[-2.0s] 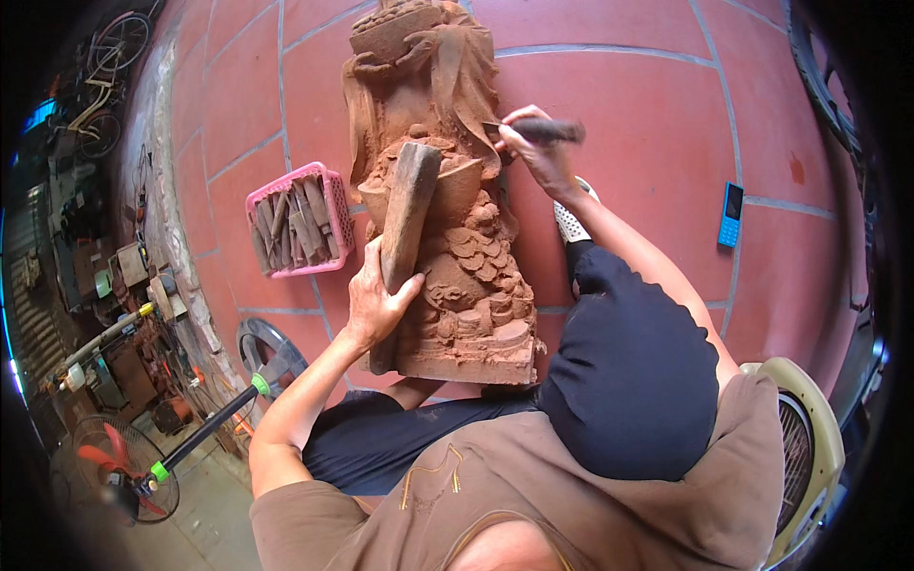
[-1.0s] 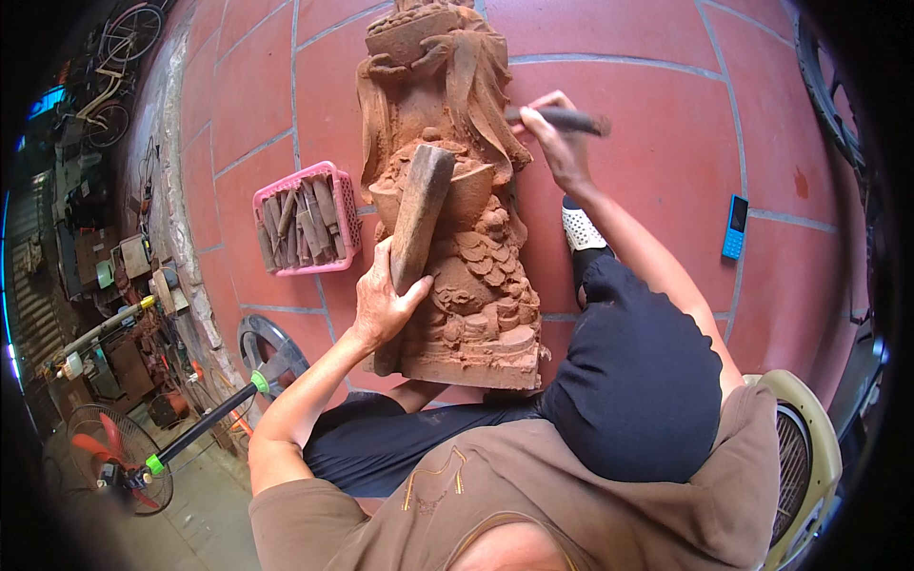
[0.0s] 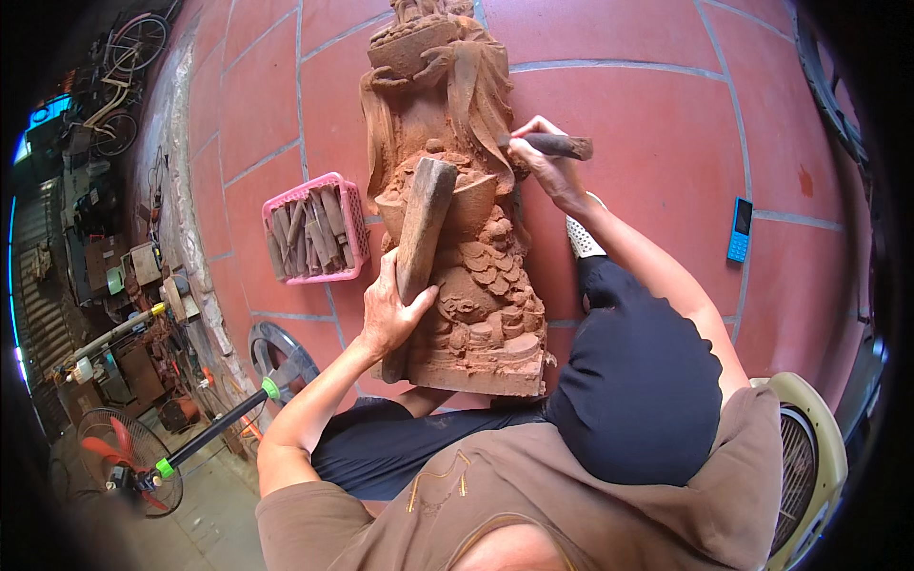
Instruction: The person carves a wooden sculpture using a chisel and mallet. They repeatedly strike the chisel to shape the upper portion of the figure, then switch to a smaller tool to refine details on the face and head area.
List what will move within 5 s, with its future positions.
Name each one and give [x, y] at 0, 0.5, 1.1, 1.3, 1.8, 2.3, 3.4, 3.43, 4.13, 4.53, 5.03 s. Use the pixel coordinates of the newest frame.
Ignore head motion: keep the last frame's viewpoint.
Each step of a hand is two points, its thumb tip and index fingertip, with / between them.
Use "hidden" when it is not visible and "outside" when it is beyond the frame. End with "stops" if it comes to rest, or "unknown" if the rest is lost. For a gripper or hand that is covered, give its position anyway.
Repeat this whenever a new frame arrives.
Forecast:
wood-handled chisel: [546, 144] [542, 140] [546, 136] [536, 94] [534, 105] [532, 116] [526, 95] [525, 93] [539, 119] [537, 114] [545, 106]
left hand: [434, 289]/[402, 245] [408, 258]/[396, 237] [429, 110]/[476, 79] [425, 132]/[468, 121] [434, 120]/[482, 106] [431, 108]/[456, 87] [431, 172]/[440, 156] [431, 172]/[440, 156] [426, 170]/[436, 153] stops
right hand: [508, 136]/[512, 136] [507, 137]/[510, 135] [513, 134]/[515, 132] [503, 94]/[505, 93] [501, 105]/[502, 108] [499, 118]/[501, 123] [495, 107]/[499, 109] [491, 99]/[494, 101] [506, 134]/[509, 132] [505, 114]/[504, 114] [514, 111]/[514, 112]

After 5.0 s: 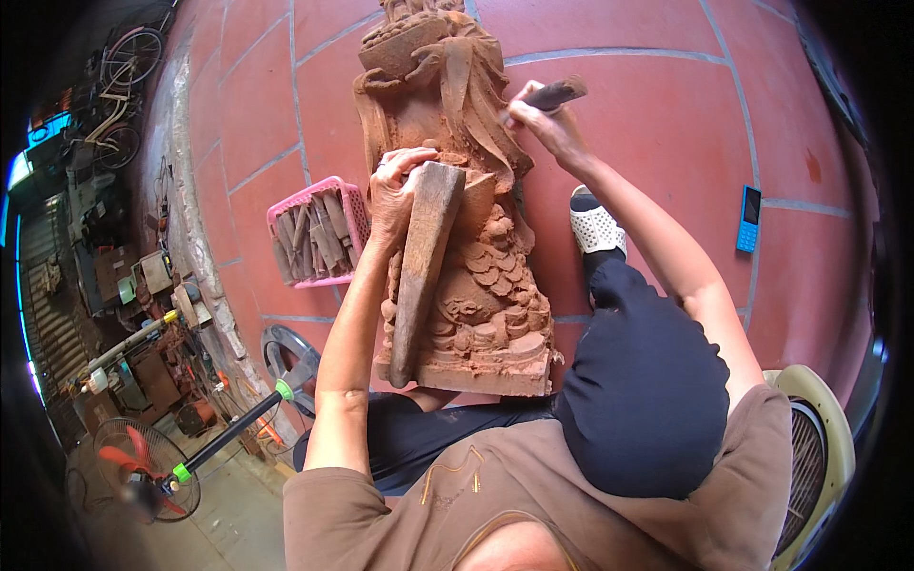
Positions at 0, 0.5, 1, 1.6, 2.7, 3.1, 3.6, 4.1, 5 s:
wood-handled chisel: [543, 100] [464, 73] [406, 137] [394, 139] [406, 116] [407, 137] [425, 135] [414, 127] [402, 115]
left hand: [423, 167]/[432, 152] [497, 77]/[483, 57] [433, 140]/[425, 121] [408, 139]/[400, 122] [432, 111]/[424, 99] [435, 134]/[430, 121] [446, 138]/[452, 124] [440, 136]/[439, 123] [429, 120]/[425, 103]
right hand: [511, 106]/[511, 107] [466, 90]/[472, 62] [525, 151]/[502, 131] [504, 120]/[482, 96] [486, 148]/[481, 121] stops

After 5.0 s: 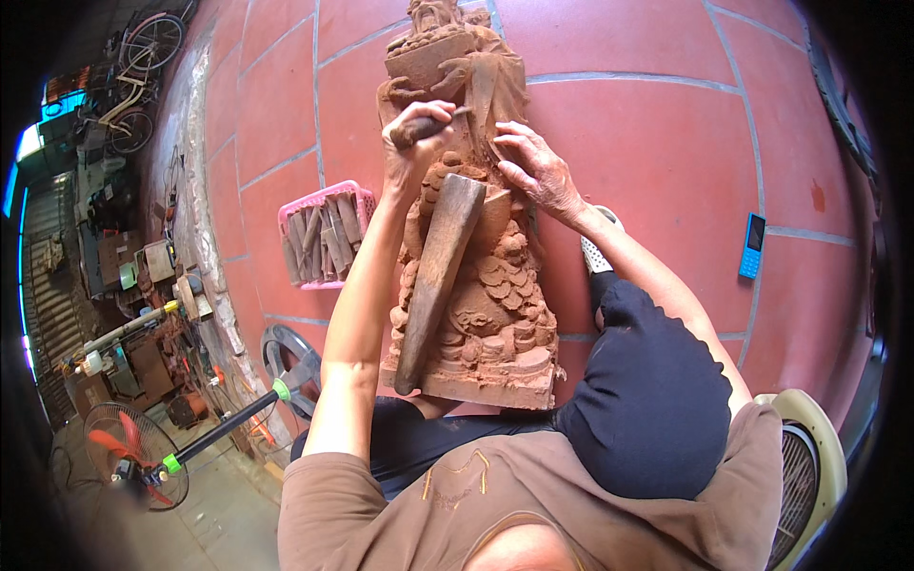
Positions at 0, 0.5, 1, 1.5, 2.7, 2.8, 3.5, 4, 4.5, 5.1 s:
wood-handled chisel: [426, 126] [424, 139] [413, 135] [442, 148] [431, 129] [446, 145] [478, 137] [515, 98] [502, 157] [517, 169]
left hand: [451, 133]/[449, 116] [446, 152]/[445, 135] [436, 143]/[428, 126] [460, 149]/[463, 141] [448, 133]/[458, 122] [454, 148]/[462, 136] [482, 151]/[477, 121] [459, 292]/[444, 221] [460, 289]/[447, 225] [452, 315]/[424, 243]

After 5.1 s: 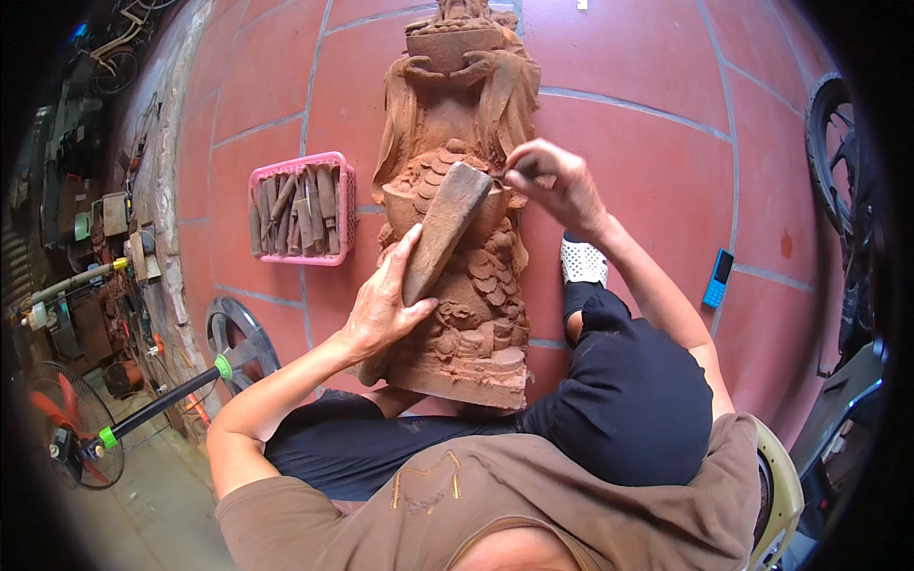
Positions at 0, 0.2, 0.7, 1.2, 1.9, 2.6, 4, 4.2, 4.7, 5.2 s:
wooden mallet: [423, 266] [416, 264] [418, 262] [416, 262] [446, 143] [453, 132] [492, 128] [474, 131] [486, 115] [466, 146]
wood-handled chisel: [524, 168] [531, 108] [526, 111] [526, 120] [533, 129] [533, 136] [537, 140] [539, 141] [536, 141] [534, 157]
left hand: [431, 305]/[415, 226] [426, 305]/[408, 226] [423, 305]/[410, 227] [422, 303]/[406, 224] [449, 162]/[486, 83] [456, 156]/[507, 89] [501, 152]/[556, 83] [477, 153]/[533, 92] [483, 143]/[531, 72] [476, 164]/[530, 111]
right hand: [511, 181]/[512, 165] [508, 119]/[515, 107] [511, 122]/[529, 103] [513, 131]/[527, 108] [507, 131]/[520, 110] [510, 133]/[523, 113] [517, 141]/[524, 126] [515, 143]/[524, 125] [524, 151]/[533, 129] [518, 151]/[527, 133]

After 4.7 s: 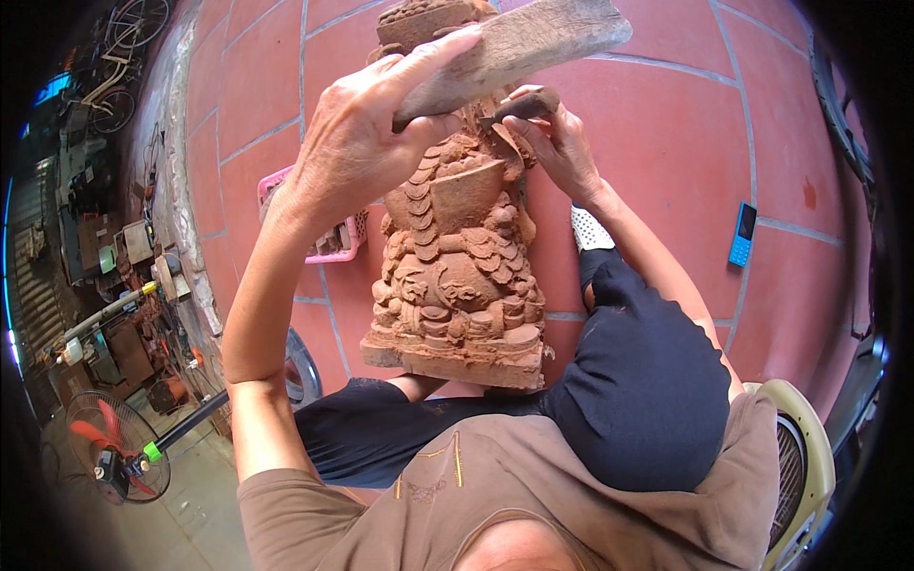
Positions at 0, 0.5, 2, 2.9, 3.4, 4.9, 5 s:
wooden mallet: [431, 93] [427, 127] [441, 141] [428, 112] [458, 120] [353, 156] [353, 158]
wood-handled chisel: [520, 108] [524, 125] hidden [531, 124] [537, 133] [522, 113] [521, 111]
left hand: [447, 121]/[478, 38] [450, 143]/[493, 78] [449, 167]/[504, 100] [434, 149]/[465, 65] [473, 149]/[530, 71] [362, 196]/[346, 122] [362, 200]/[343, 127]
right hand: [509, 120]/[514, 97] [506, 122]/[512, 101] [520, 139]/[523, 114] [520, 139]/[524, 112] [518, 134]/[525, 116] [510, 126]/[515, 102] [508, 124]/[514, 100]

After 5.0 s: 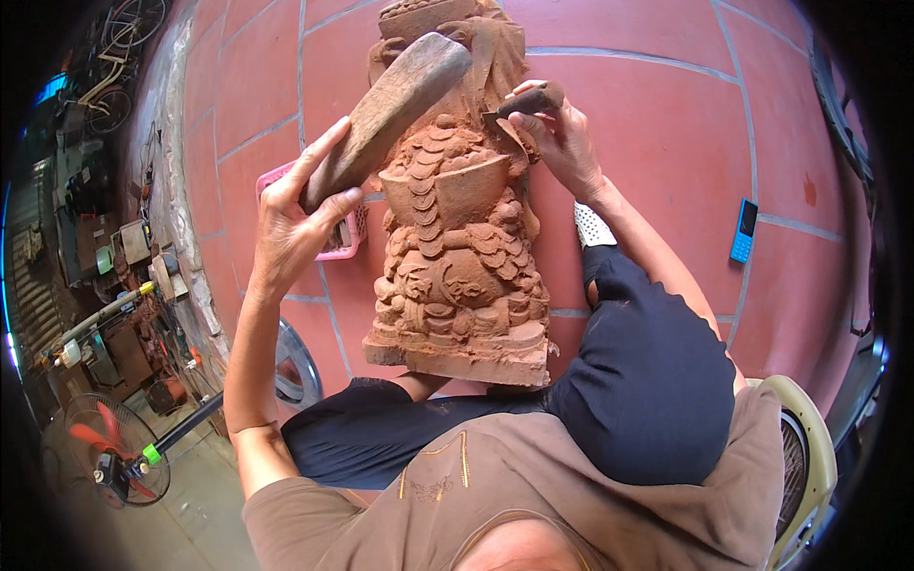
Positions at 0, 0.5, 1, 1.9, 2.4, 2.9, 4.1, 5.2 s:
wooden mallet: [356, 150] [418, 138] [436, 115] [437, 95] [362, 131] [352, 128] [391, 100] [430, 96]
wood-handled chisel: [524, 103] [541, 107] [533, 107] [522, 101] [549, 101] [549, 99] [504, 74] [518, 89]
left hand: [365, 192]/[346, 118] [428, 161]/[449, 81] [447, 144]/[482, 67] [447, 125]/[469, 46] [387, 156]/[365, 79] [373, 160]/[340, 94] [425, 134]/[392, 48] [435, 127]/[451, 42]
right hand: [511, 116]/[517, 92] [509, 111]/[515, 88] [507, 110]/[516, 80] [508, 118]/[515, 103] [563, 97]/[550, 88] [572, 93]/[554, 85] [488, 92]/[496, 64] [499, 93]/[504, 74]

